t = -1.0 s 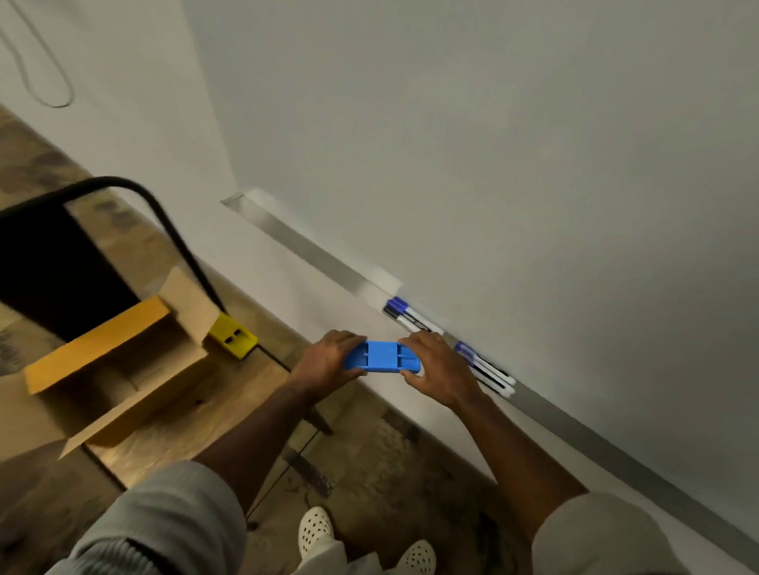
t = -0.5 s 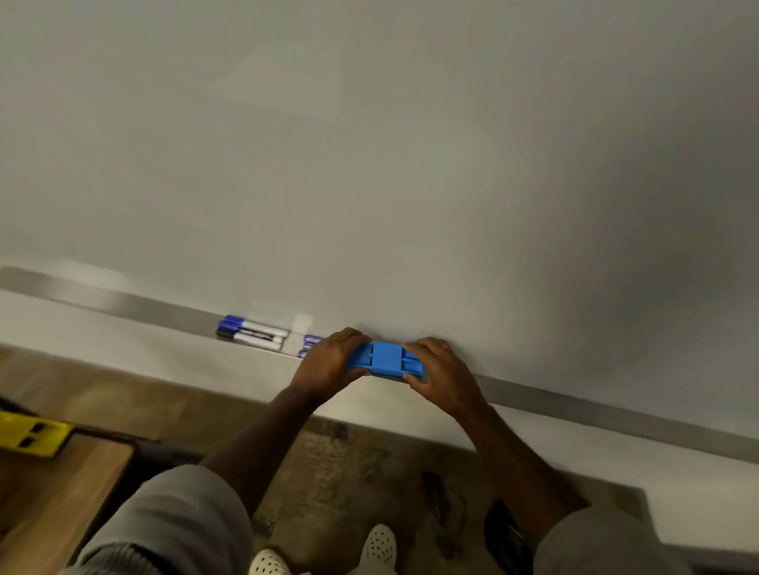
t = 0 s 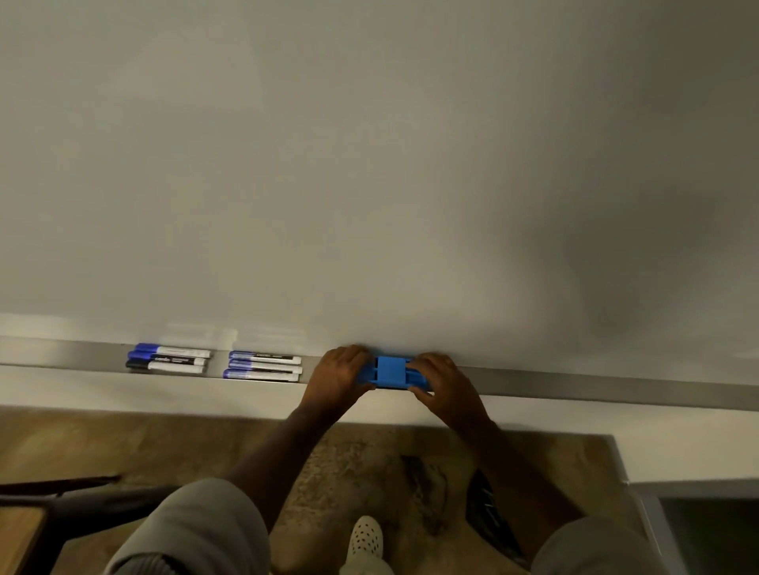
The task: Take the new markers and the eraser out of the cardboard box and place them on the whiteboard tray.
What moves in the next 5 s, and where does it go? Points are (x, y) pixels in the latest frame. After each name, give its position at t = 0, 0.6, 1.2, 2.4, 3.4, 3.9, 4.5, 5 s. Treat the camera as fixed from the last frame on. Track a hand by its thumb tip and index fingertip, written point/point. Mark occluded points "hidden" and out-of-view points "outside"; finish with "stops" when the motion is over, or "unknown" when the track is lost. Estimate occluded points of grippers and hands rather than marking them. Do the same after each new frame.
blue whiteboard eraser: (391, 372) (392, 373) (391, 372) (377, 364) stops
yellow whiteboard eraser: outside outside outside outside outside outside (19, 362) (35, 350)
left hand: (370, 394)/(368, 364) (371, 401)/(371, 371) (367, 419)/(367, 376) (12, 519)/outside outside outside outside (1, 374)/outside
right hand: (410, 390)/(412, 366) (412, 394)/(413, 373) (413, 402)/(415, 373) (47, 487)/(43, 418) outside outside (56, 381)/(45, 349) (80, 381)/(61, 347)

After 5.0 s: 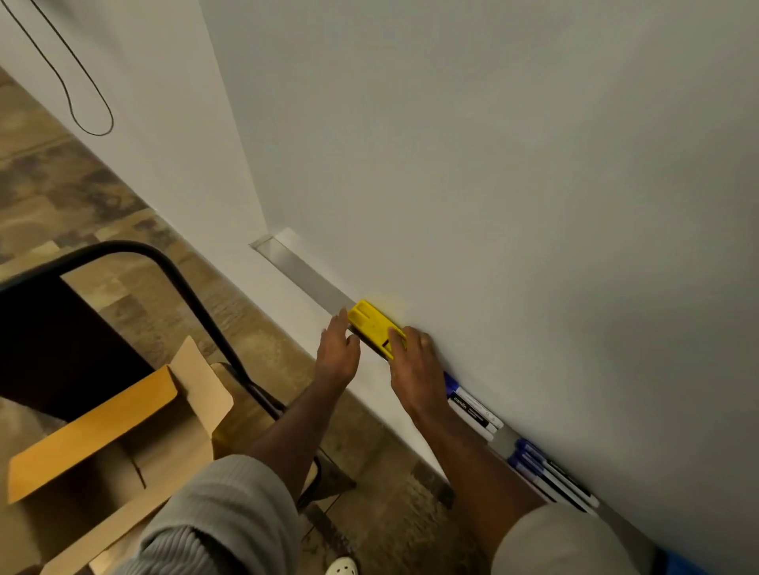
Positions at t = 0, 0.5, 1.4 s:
left hand: (350, 335)/(343, 308) (350, 339)/(344, 313) (368, 352)/(357, 318)

